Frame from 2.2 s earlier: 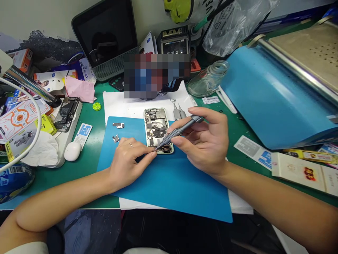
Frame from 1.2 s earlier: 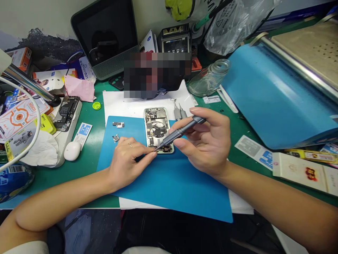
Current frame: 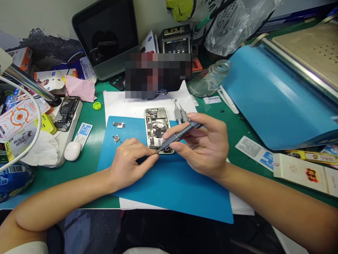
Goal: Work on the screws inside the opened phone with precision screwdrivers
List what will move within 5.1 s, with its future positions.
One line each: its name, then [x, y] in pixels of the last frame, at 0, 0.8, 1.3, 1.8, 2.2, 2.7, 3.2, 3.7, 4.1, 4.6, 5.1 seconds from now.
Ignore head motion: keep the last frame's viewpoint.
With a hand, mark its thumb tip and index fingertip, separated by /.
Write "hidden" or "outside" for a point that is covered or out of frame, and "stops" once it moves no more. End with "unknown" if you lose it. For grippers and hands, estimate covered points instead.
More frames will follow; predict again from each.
gray precision screwdriver: [179, 135] [180, 134] [170, 137] [166, 137] [166, 139] [165, 141] [166, 140] [165, 140] stops
left hand: [157, 154]/[159, 157] [158, 157]/[153, 155] [167, 179]/[160, 151] stops
right hand: [170, 146]/[188, 118] [173, 142]/[195, 115] [165, 142]/[176, 125] [164, 142]/[168, 124] [163, 144]/[168, 127] [169, 142]/[164, 132] [168, 140]/[163, 130] [167, 142]/[162, 129] [167, 142]/[161, 132] [170, 142]/[160, 136] [167, 143]/[160, 135]

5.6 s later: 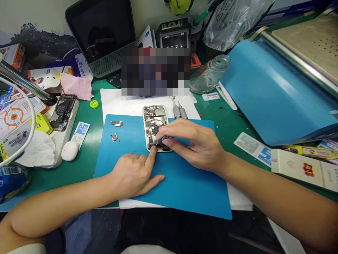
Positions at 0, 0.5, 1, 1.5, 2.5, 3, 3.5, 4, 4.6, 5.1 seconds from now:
gray precision screwdriver: [162, 140] [161, 141] [167, 137] [167, 141] [173, 127] [170, 126] [171, 127] stops
left hand: [164, 176]/[155, 148] [165, 176]/[154, 149] [165, 175]/[153, 150] [165, 178]/[156, 152] [150, 148]/[144, 138] [148, 146]/[146, 140] [148, 146]/[147, 142] [147, 147]/[147, 144] stops
right hand: [163, 141]/[157, 133] [162, 146]/[156, 136] [163, 143]/[172, 118] [164, 147]/[171, 133] [169, 132]/[184, 111] [168, 130]/[181, 111] [169, 132]/[182, 114] [167, 134]/[179, 116] [164, 138]/[178, 118] [164, 137]/[179, 118]

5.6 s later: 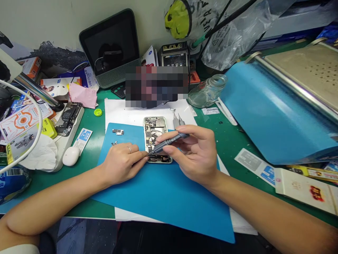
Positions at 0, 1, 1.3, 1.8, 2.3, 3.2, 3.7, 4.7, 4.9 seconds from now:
right hand: [163, 149]/[176, 132] [162, 152]/[176, 132] [163, 152]/[172, 130] [163, 151]/[175, 129] [163, 151]/[176, 128] [163, 151]/[175, 128] [162, 152]/[173, 128] [160, 155]/[174, 136] [160, 155]/[172, 137]

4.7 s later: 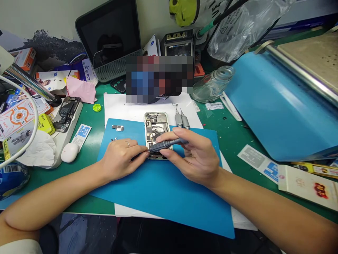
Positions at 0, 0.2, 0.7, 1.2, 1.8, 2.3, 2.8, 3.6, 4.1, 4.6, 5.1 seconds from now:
gray precision screwdriver: [167, 144] [167, 144] [168, 142] [171, 138] [181, 130] [166, 144] [160, 145] [157, 145] [152, 147] [153, 145] [149, 148]
left hand: [149, 152]/[147, 151] [148, 152]/[147, 151] [148, 152]/[147, 147] [148, 151]/[147, 146] [156, 171]/[157, 159] [161, 185]/[154, 156] stops
right hand: [161, 152]/[177, 131] [161, 151]/[175, 133] [164, 148]/[180, 127] [166, 146]/[189, 120] [176, 138]/[207, 106] [162, 150]/[173, 133] [159, 150]/[161, 134] [158, 150]/[157, 133] [155, 150]/[154, 141] [156, 148]/[155, 137] [158, 149]/[149, 143]

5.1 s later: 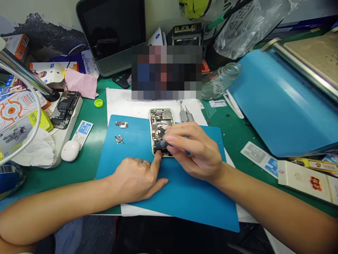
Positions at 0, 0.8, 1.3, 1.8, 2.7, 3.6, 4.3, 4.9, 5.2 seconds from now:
gray precision screwdriver: [162, 145] [162, 144] [160, 145] [161, 144] [183, 116] [180, 124] [178, 120] stops
gray precision screwdriver: [190, 117] [190, 117] [190, 117] [190, 117] hidden hidden hidden [200, 116] [198, 122]
right hand: [168, 146]/[166, 139] [173, 147]/[163, 140] [167, 146]/[163, 140] [166, 143]/[163, 136] [187, 118]/[177, 117] [183, 127]/[175, 127] [186, 117]/[177, 118] [194, 108]/[189, 107] [190, 112]/[188, 110]

